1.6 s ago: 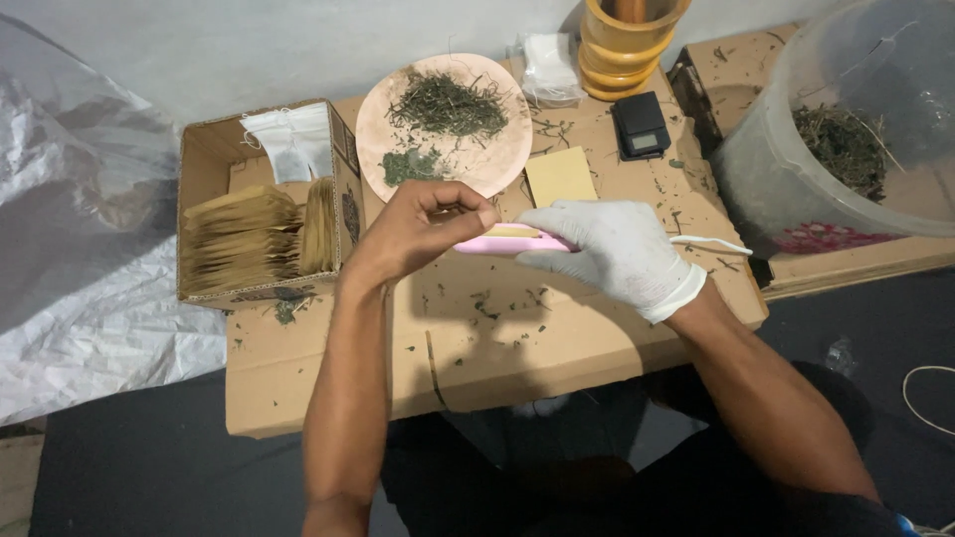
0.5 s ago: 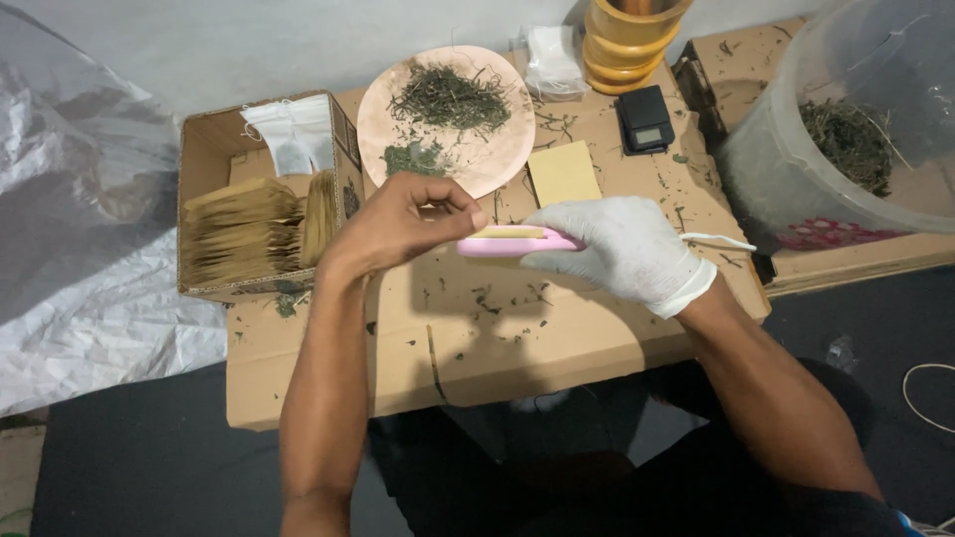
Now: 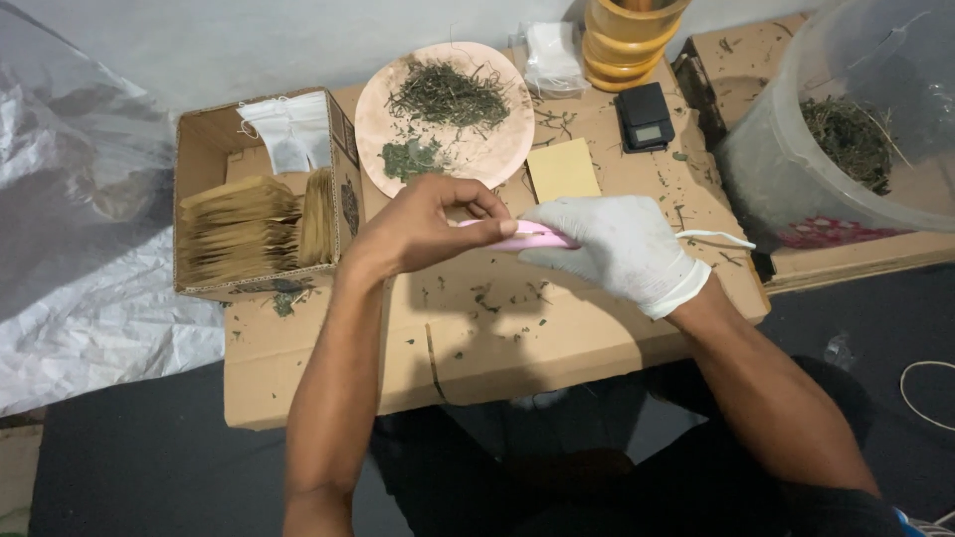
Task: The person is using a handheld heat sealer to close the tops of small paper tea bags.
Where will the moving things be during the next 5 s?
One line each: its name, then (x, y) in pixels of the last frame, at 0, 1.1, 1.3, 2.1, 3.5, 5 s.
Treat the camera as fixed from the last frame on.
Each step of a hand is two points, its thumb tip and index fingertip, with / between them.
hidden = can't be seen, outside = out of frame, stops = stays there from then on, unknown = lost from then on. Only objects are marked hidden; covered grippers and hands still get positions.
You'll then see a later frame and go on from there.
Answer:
pink handheld heat sealer: (543, 236) (539, 227) (545, 221) (567, 209) (657, 218) (649, 230)
brown paper pouch: (518, 234) (494, 224) (488, 237) (484, 235) (387, 209) (301, 207)
left hand: (503, 235)/(504, 226) (462, 230)/(460, 207) (453, 230)/(462, 206) (470, 241)/(479, 230) (357, 233)/(330, 275) (284, 209)/(280, 178)
right hand: (537, 258)/(527, 235) (534, 248)/(523, 211) (531, 243)/(524, 209) (554, 234)/(560, 194) (637, 239)/(677, 218) (504, 287)/(496, 271)

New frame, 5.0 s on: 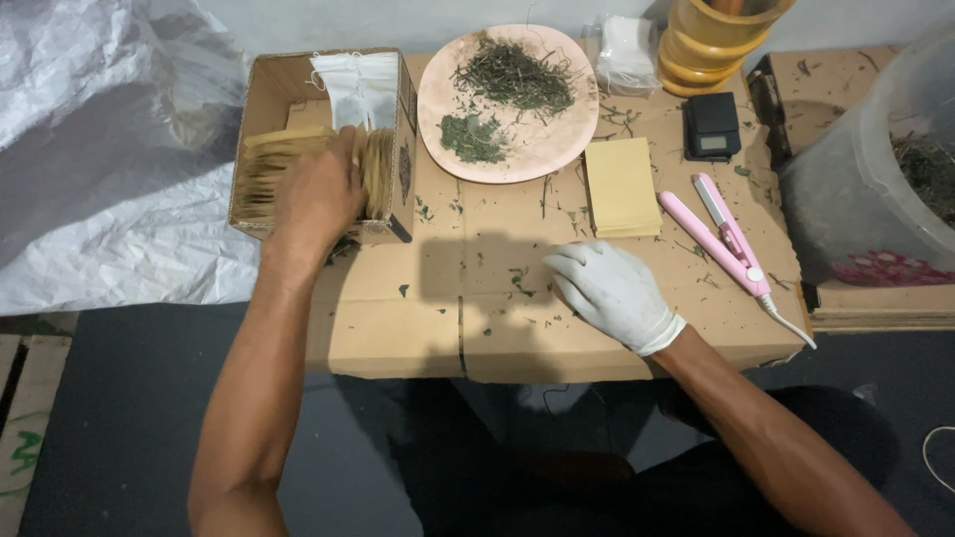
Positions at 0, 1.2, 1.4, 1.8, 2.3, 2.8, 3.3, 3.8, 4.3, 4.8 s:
left hand: (351, 166)/(350, 135) (316, 92)/(293, 120) (325, 105)/(308, 146) (328, 121)/(315, 152) (317, 79)/(318, 96) (503, 248)/(511, 233) (498, 255)/(501, 243) (489, 254)/(497, 243) (358, 87)/(368, 66) (372, 94)/(370, 87)

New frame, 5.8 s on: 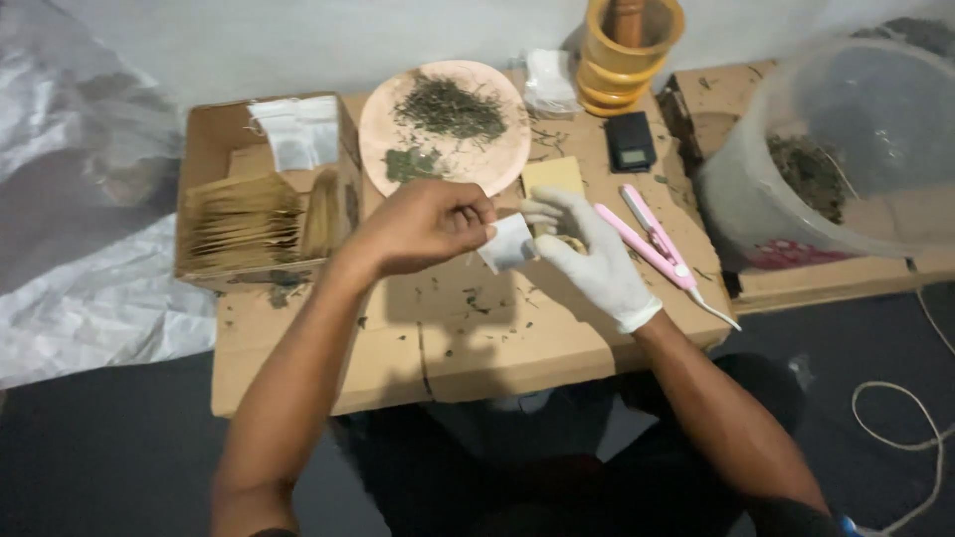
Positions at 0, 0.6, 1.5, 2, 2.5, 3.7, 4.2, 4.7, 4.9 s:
pink handheld heat sealer: (651, 242) (651, 242) (651, 242) (644, 232) (667, 244) (608, 253) (608, 252) (603, 252) (598, 248)
white tea bag with string: (507, 242) (583, 222) (502, 224) (519, 216) (545, 226) (573, 260) (576, 263) (572, 261) (567, 257)
left hand: (482, 239)/(483, 233) (479, 239)/(471, 236) (493, 225)/(484, 180) (516, 214)/(520, 165) (538, 225)/(554, 178) (566, 260)/(591, 212) (567, 263)/(589, 212) (562, 264)/(580, 210) (565, 263)/(574, 213)
right hand: (529, 247)/(536, 189) (587, 214)/(588, 225) (642, 208)/(660, 184) (626, 248)/(659, 222) (645, 267)/(648, 221) (591, 270)/(591, 237) (591, 268)/(590, 241) (584, 266)/(582, 240) (581, 259)/(583, 235)

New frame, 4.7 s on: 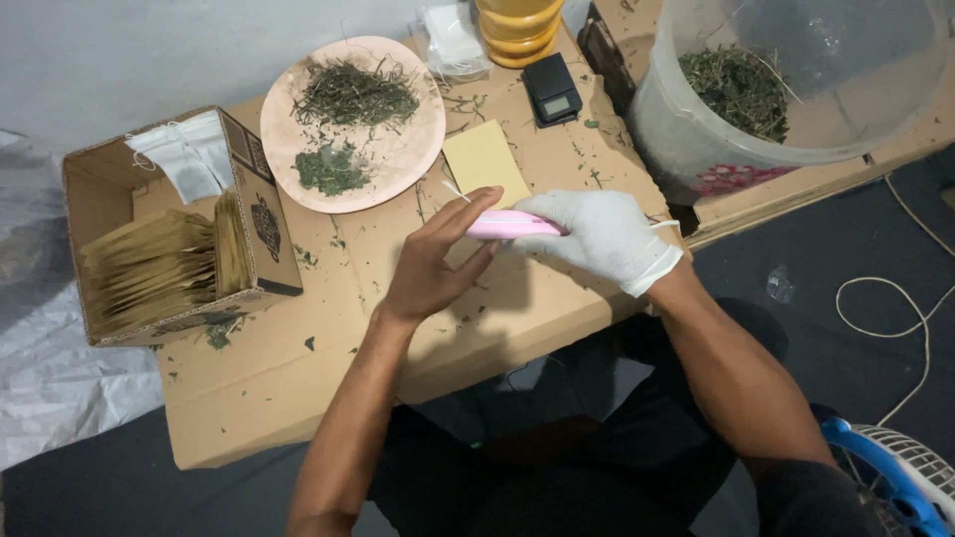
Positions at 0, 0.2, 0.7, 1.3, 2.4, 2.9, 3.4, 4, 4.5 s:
pink handheld heat sealer: (540, 227) (534, 223) (516, 227) (515, 228) (533, 197) (524, 194) (521, 200) (521, 197) (526, 193)
white tea bag with string: (507, 245) (502, 241) hidden hidden (492, 215) (487, 216) (477, 214) (478, 211) (486, 208)
left hand: (497, 249)/(496, 192) (499, 249)/(494, 195) (500, 220)/(500, 194) (497, 222)/(483, 182) (495, 205)/(497, 212) (497, 226)/(492, 206) (500, 210)/(488, 200) (504, 219)/(495, 202) (486, 204)/(490, 204)
right hand: (522, 247)/(517, 218) (518, 239)/(518, 213) (510, 237)/(512, 214) (505, 237)/(500, 212) (519, 210)/(517, 196) (518, 209)/(517, 200) (506, 219)/(506, 195) (507, 215)/(507, 191) (515, 211)/(514, 187)

